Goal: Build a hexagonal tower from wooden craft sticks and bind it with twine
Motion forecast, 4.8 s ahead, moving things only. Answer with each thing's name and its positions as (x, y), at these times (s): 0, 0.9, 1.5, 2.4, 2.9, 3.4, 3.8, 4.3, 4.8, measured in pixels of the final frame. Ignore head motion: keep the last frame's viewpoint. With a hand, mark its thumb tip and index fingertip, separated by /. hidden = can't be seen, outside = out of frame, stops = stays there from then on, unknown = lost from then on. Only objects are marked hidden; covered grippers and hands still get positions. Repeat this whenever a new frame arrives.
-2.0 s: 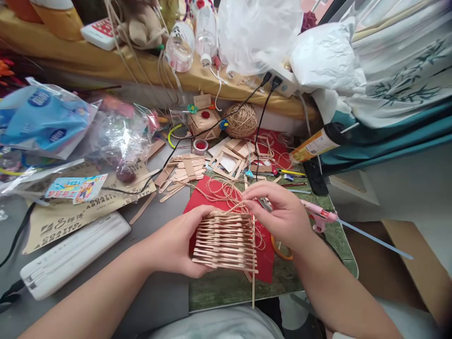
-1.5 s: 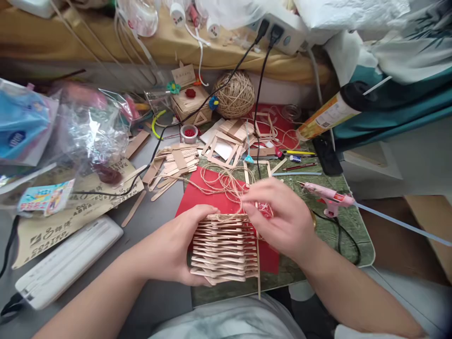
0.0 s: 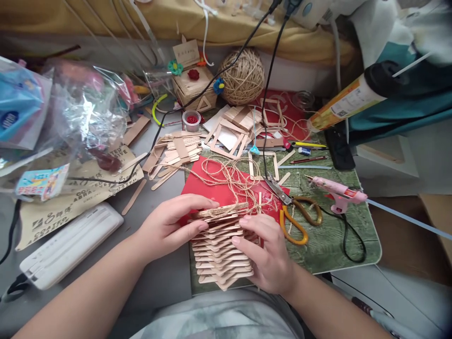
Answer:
hexagonal craft-stick tower: (223, 247) (219, 251) (207, 252) (209, 254) (215, 254) (214, 251) (215, 251) (210, 254) (208, 256)
left hand: (204, 224)/(216, 210) (206, 233)/(213, 213) (200, 223)/(202, 214) (201, 221)/(205, 212) (204, 224)/(209, 217) (202, 221)/(209, 216) (203, 224)/(207, 213) (195, 224)/(202, 212) (193, 221)/(198, 217)
right hand: (238, 260)/(231, 243) (233, 277)/(231, 253) (227, 287)/(218, 249) (227, 311)/(217, 251) (233, 218)/(225, 210) (212, 212)/(208, 210) (214, 211)/(209, 212) (210, 231)/(200, 240) (200, 235)/(205, 230)

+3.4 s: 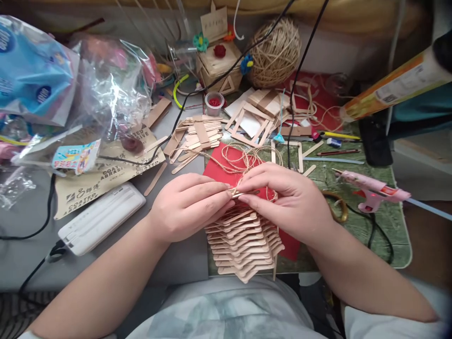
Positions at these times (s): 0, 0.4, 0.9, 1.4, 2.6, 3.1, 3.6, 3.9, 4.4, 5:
hexagonal craft-stick tower: (242, 235) (244, 235) (236, 239) stops
left hand: (227, 206)/(237, 200) (228, 209)/(235, 197) (219, 208)/(226, 197) (217, 206)/(222, 202) (216, 204)/(217, 203) (218, 207)/(223, 205) (218, 207)/(220, 206) (221, 206)/(224, 201) stops
right hand: (240, 197)/(236, 194) (242, 196)/(237, 196) (239, 215)/(229, 223) (228, 219)/(230, 215) (233, 207)/(232, 204) (236, 208)/(230, 209) (266, 147)/(267, 146) (258, 190)/(253, 191) (237, 216)/(231, 212) (237, 217)/(232, 210)

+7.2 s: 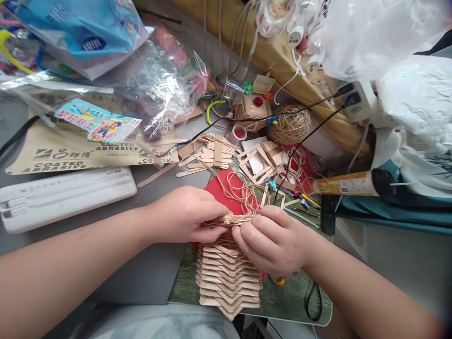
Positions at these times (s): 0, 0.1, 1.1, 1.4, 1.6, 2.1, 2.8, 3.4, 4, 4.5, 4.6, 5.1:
hexagonal craft-stick tower: (229, 266) (229, 266) (234, 264) (236, 263) (237, 264) (233, 264) (233, 264) (234, 265) (236, 266) (237, 269) (238, 272) (237, 262)
left hand: (222, 226)/(217, 226) (222, 225)/(217, 226) (223, 226)/(220, 224) (223, 226)/(220, 223) (224, 227)/(220, 223) (225, 227)/(219, 226) (226, 231)/(221, 229) (225, 231)/(221, 227) (222, 228)/(221, 221) (227, 235)/(236, 221) (228, 238)/(241, 230) (228, 240)/(244, 229)
right hand: (241, 243)/(234, 233) (242, 246)/(235, 234) (250, 235)/(242, 235) (293, 207)/(295, 201) (265, 247)/(249, 239) (247, 253)/(238, 240) (245, 258)/(238, 241) (256, 242)/(247, 240) (288, 197)/(282, 191) (237, 294)/(256, 261) (244, 285)/(258, 259) (247, 269)/(254, 252)

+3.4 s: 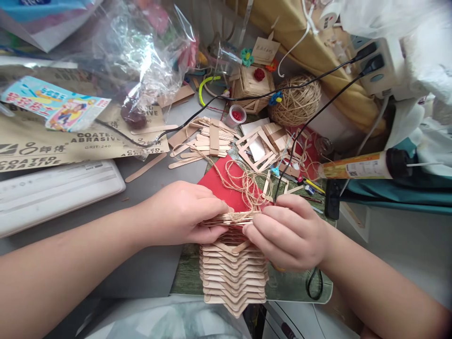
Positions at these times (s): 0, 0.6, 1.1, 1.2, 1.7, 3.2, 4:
left hand: (223, 227)/(220, 222) (221, 223)/(219, 215) (226, 231)/(235, 214) (227, 234)/(241, 224) (227, 236)/(244, 223) (223, 236)/(240, 221) (226, 252)/(246, 227)
right hand: (257, 238)/(248, 235) (292, 185)/(285, 178) (239, 289)/(258, 258) (245, 280)/(260, 256) (249, 264)/(256, 250) (249, 262)/(255, 252) (251, 261)/(261, 251)

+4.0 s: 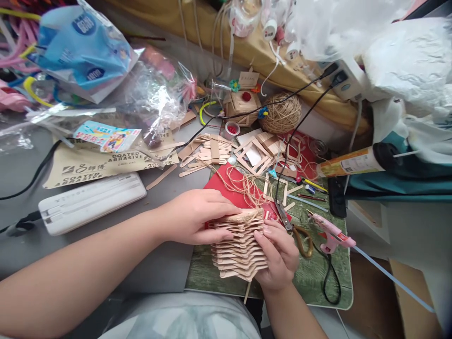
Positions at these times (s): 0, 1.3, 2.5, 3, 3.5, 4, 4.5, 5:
hexagonal craft-stick tower: (239, 245) (240, 241) (244, 235) (248, 236) (246, 237) stops
left hand: (230, 237)/(244, 217) (225, 276)/(250, 213) (227, 257)/(256, 209) (229, 265)/(255, 206) (238, 266)/(253, 206) (226, 216)/(247, 206) stops
right hand: (253, 248)/(258, 234) (257, 247)/(254, 230) (250, 240)/(262, 222) (251, 250)/(269, 226) (253, 249)/(262, 234) stops

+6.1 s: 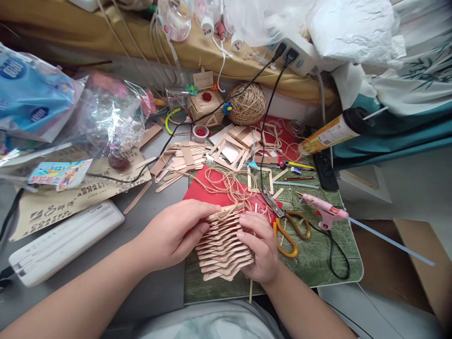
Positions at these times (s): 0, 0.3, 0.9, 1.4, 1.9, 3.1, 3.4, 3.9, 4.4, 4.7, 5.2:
pink hot glue gun: (326, 209) (326, 209) (326, 209) (326, 209) (326, 209) (326, 209) (326, 209) (326, 209) (331, 215) (336, 221) (288, 231)
left hand: (204, 226)/(221, 214) (204, 225)/(220, 214) (197, 225)/(222, 213) (201, 228)/(224, 217) (204, 234)/(227, 225) (213, 246)/(224, 210) (213, 243)/(223, 208) (208, 237)/(220, 207) (207, 235)/(219, 207) (209, 237)/(221, 208) (211, 242)/(222, 209)
right hand: (237, 253)/(234, 241) (236, 251)/(235, 239) (236, 241)/(251, 217) (237, 231)/(246, 217) (237, 233)/(245, 216) (237, 236)/(244, 219) (239, 248)/(250, 216) (322, 223)/(339, 216) unknown

